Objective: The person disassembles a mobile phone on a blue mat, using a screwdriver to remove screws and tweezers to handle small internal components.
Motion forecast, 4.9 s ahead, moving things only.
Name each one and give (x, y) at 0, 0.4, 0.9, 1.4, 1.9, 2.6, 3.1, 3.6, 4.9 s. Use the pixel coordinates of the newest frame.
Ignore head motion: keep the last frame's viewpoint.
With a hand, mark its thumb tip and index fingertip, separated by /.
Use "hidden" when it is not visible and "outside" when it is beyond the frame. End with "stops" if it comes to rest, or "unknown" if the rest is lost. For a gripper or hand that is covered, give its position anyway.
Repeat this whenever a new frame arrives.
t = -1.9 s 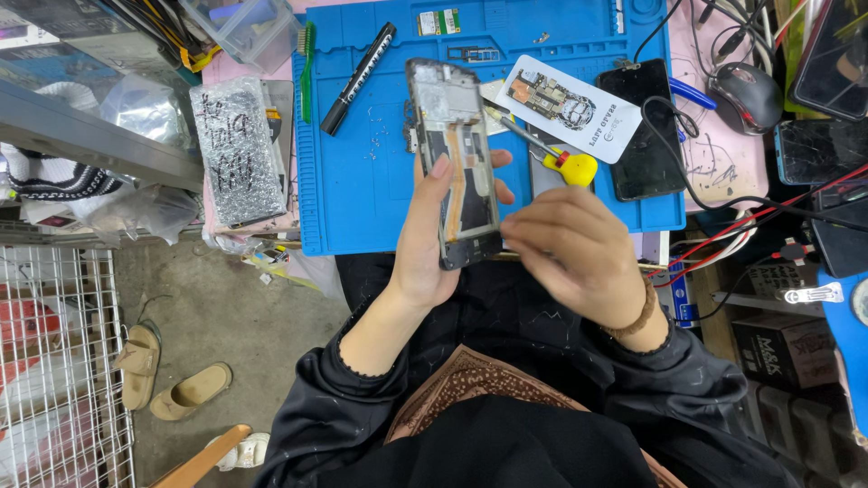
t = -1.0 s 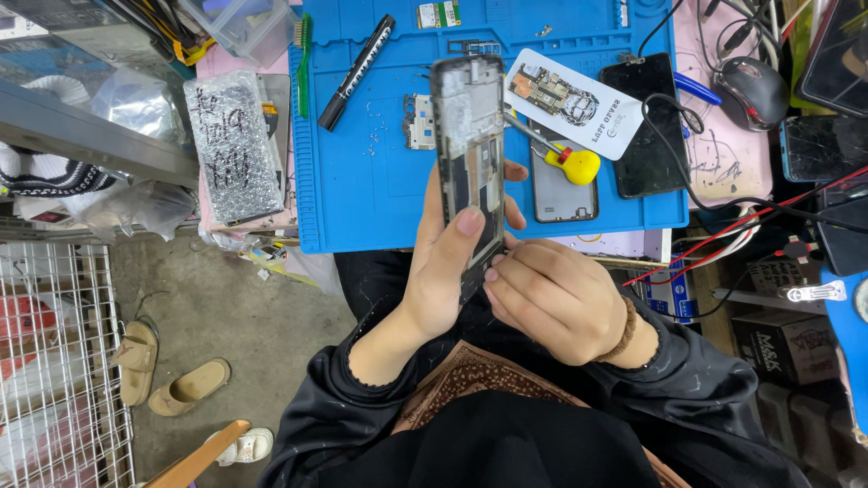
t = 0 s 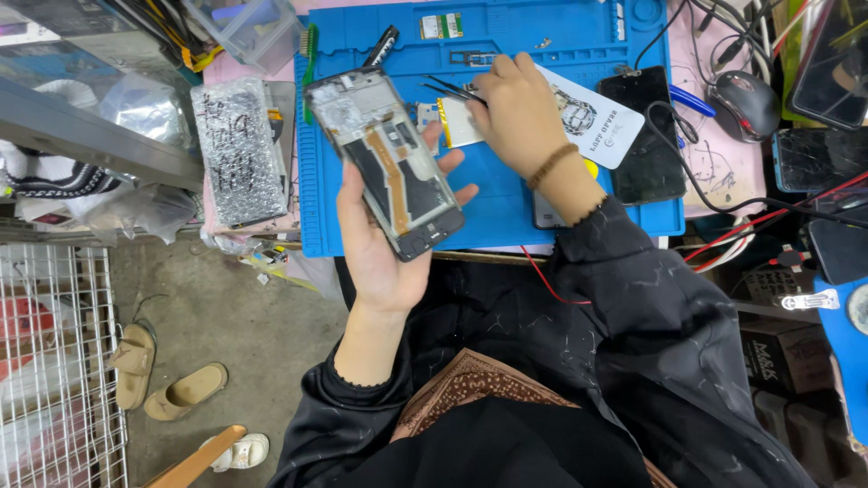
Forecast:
opened phone frame with orange flex cable: (385, 163) (413, 149) (423, 168) (431, 181) (408, 175) (397, 198) (404, 195) (406, 185) (420, 190)
black tweezers: (457, 89) (476, 64) (500, 142) (540, 270) (529, 285) (497, 258) (492, 242) (502, 261) (509, 278)
small black speaker module: (430, 233) (456, 237) (464, 261) (472, 281) (469, 280) (465, 245) (462, 233) (466, 245) (487, 260)
left hand: (346, 167)/(402, 121) (371, 157)/(443, 109) (375, 168)/(438, 130) (385, 178)/(455, 152) (372, 197)/(435, 150) (363, 201)/(395, 162) (372, 189)/(401, 165) (374, 183)/(413, 150) (394, 195)/(435, 154)
right hand: (475, 104)/(480, 92) (496, 84)/(501, 76) (568, 235)/(558, 212) (544, 294)/(518, 267) (553, 302)/(508, 275) (532, 259)/(508, 242) (512, 245)/(502, 223) (521, 269)/(511, 250) (534, 280)/(518, 261)

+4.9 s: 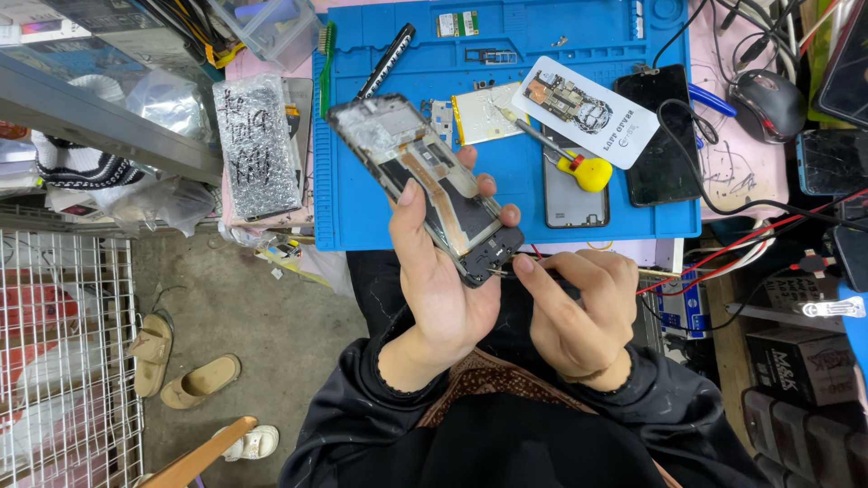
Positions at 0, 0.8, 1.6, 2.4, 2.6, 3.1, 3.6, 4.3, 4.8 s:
opened phone frame with orange flex cable: (425, 187) (376, 164) (486, 302) (504, 334) (504, 326) (508, 305) (502, 286) (492, 275) (490, 281)
black tweezers: (510, 274) (554, 254) (590, 222) (547, 295) (543, 288) (545, 250) hidden hidden (543, 228)
small black speaker module: (491, 256) (471, 221) (511, 239) (528, 261) (523, 257) (508, 230) (503, 217) (492, 202) (504, 207)
left hand: (398, 191)/(440, 151) (422, 206)/(393, 117) (462, 266)/(518, 211) (501, 329)/(522, 250) (508, 326)/(519, 248) (507, 289)/(495, 219) (502, 269)/(489, 206) (479, 243)/(484, 189) (489, 244)/(500, 185)
right hand: (540, 277)/(523, 258) (541, 266)/(542, 237) (590, 240)/(572, 211) (572, 305)/(556, 276) (571, 300)/(550, 267) (542, 272)/(523, 235) (533, 257)/(514, 222) (531, 239)/(512, 207) (518, 236)/(517, 199)

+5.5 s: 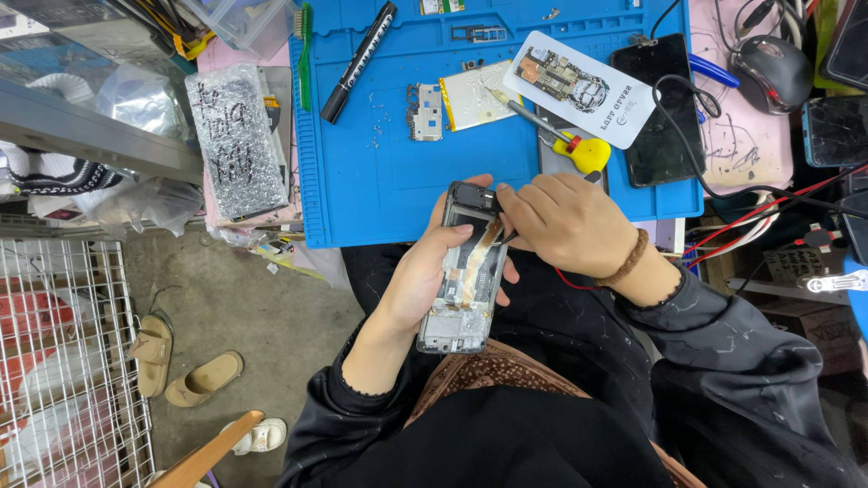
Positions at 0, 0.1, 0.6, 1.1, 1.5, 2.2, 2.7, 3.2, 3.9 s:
opened phone frame with orange flex cable: (467, 268) (472, 272) (469, 255) (453, 252) (465, 255) (492, 197) (432, 192) (453, 205) (472, 196)
black tweezers: (510, 237) (519, 226) (532, 204) (532, 160) hidden hidden (524, 146) (511, 136) (529, 125)
small black speaker module: (475, 197) (488, 194) (490, 168) (494, 167) (491, 153) stops
left hand: (463, 229)/(490, 179) (469, 233)/(494, 183) (450, 203)/(471, 167) (434, 201)/(432, 158) (453, 214)/(447, 192) (471, 246)/(464, 205) (387, 214)/(392, 225) (400, 210)/(414, 217) (431, 202)/(434, 204)
right hand: (511, 230)/(505, 190) (516, 219)/(510, 188) (520, 190)/(528, 183) (518, 160)/(526, 151) (506, 276)/(509, 275) (508, 242)/(501, 242) (535, 156)/(526, 137) (558, 151)/(545, 131) (555, 229)/(568, 207)

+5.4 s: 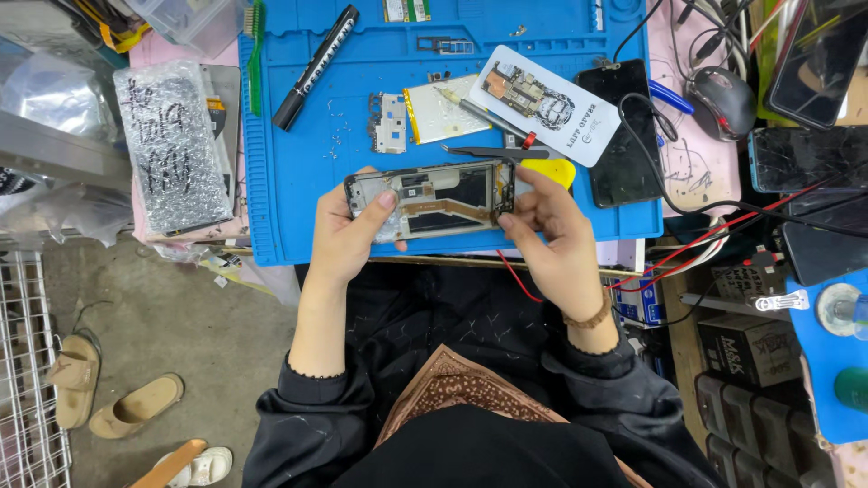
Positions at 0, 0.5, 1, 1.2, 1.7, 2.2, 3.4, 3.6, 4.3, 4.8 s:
opened phone frame with orange flex cable: (430, 201) (436, 193) (438, 194) (440, 213) (440, 274) (453, 270) (366, 209) (325, 202) (282, 183) (330, 176)
black tweezers: (498, 153) (498, 153) (498, 153) (498, 153) (498, 153) (498, 153) (498, 153) (498, 153) (485, 131) (543, 47)
small black speaker module: (461, 177) (461, 177) (461, 177) (461, 177) (461, 177) (461, 177) (475, 176) (463, 167) (425, 140) (425, 140)
left hand: (389, 191)/(396, 188) (405, 197)/(392, 161) (415, 212)/(387, 162) (419, 236)/(381, 194) (421, 313)/(371, 283) (432, 316)/(387, 277) (302, 196)/(290, 183) (246, 198)/(236, 188) (197, 199)/(186, 184) (250, 174)/(236, 159)
right hand: (508, 222)/(522, 175) (514, 214)/(518, 176) (520, 224)/(533, 182) (529, 234)/(548, 213) (535, 261)/(540, 251) (526, 263)/(544, 255) (488, 191)/(493, 178) (506, 170)/(512, 164) (496, 143)/(498, 128) (556, 68)/(557, 54)

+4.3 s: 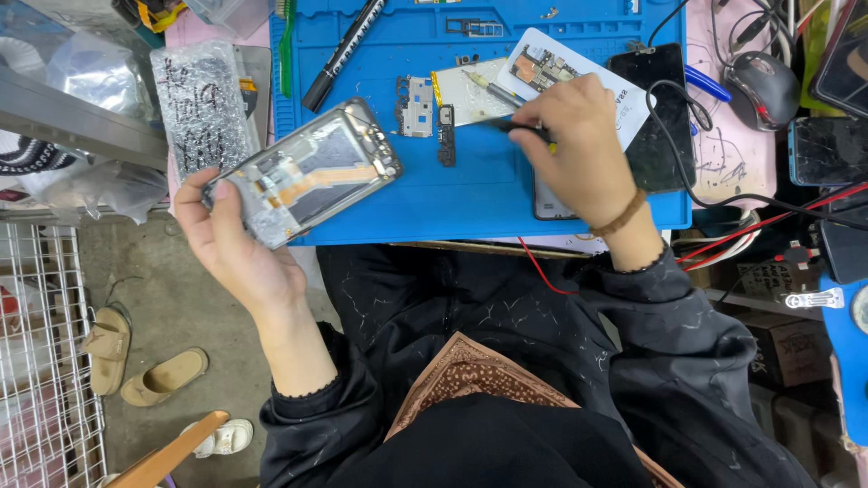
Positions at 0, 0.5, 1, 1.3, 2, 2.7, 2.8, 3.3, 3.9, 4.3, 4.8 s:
opened phone frame with orange flex cable: (304, 174) (352, 168) (334, 177) (319, 169) (311, 180) (424, 181) (428, 185) stops
black tweezers: (513, 126) (575, 39) (585, 70) stops
small black speaker module: (446, 136) (446, 136) (448, 145) (471, 119) (459, 154) (524, 84) (535, 103) (565, 165) (533, 173) (548, 181) hidden
left hand: (223, 188)/(212, 173) (274, 165)/(261, 149) (260, 170)/(250, 155) (236, 167)/(226, 155) (232, 179)/(224, 165) (374, 160)/(361, 133) (381, 161)/(371, 134) (487, 234)/(481, 162) (495, 233)/(496, 177) (491, 231)/(485, 196) (490, 229)/(488, 182)
right hand: (519, 137)/(522, 122) (585, 60)/(586, 46) (458, 136)/(439, 134) (474, 131)/(475, 117) (462, 167)/(462, 155) (512, 114)/(521, 70) (529, 132)/(531, 88) (572, 169)/(577, 151) (538, 174)/(543, 147) (557, 169)/(551, 150) (520, 208)/(508, 196)

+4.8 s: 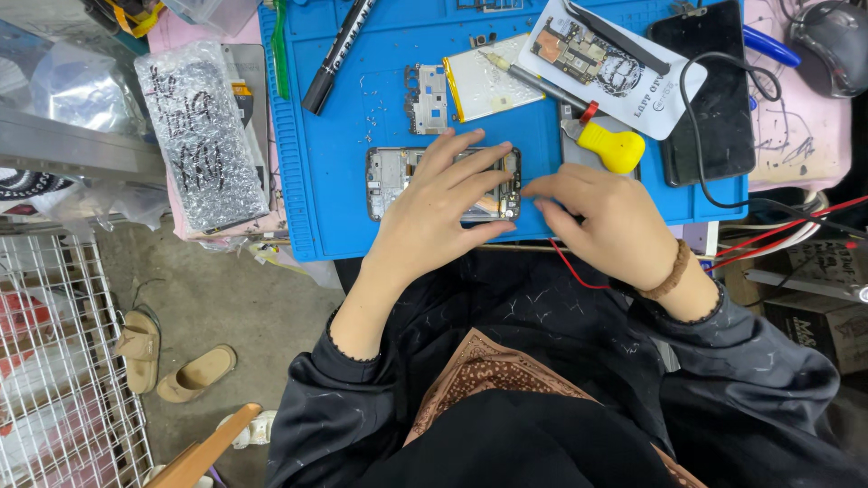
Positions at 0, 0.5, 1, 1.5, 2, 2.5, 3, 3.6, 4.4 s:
left hand: (509, 229)/(505, 177) (509, 228)/(508, 180) (510, 226)/(509, 173) (510, 228)/(503, 175) (511, 229)/(505, 174) (512, 229)/(503, 174) (510, 230)/(500, 175) (501, 220)/(500, 185) (471, 185)/(493, 156)
right hand: (542, 206)/(528, 192) (537, 210)/(521, 197) (537, 212)/(516, 199) (521, 203)/(514, 194) (528, 204)/(519, 194) (517, 210)/(518, 196) (530, 208)/(514, 194) (534, 209)/(510, 195) (517, 202)/(514, 187)

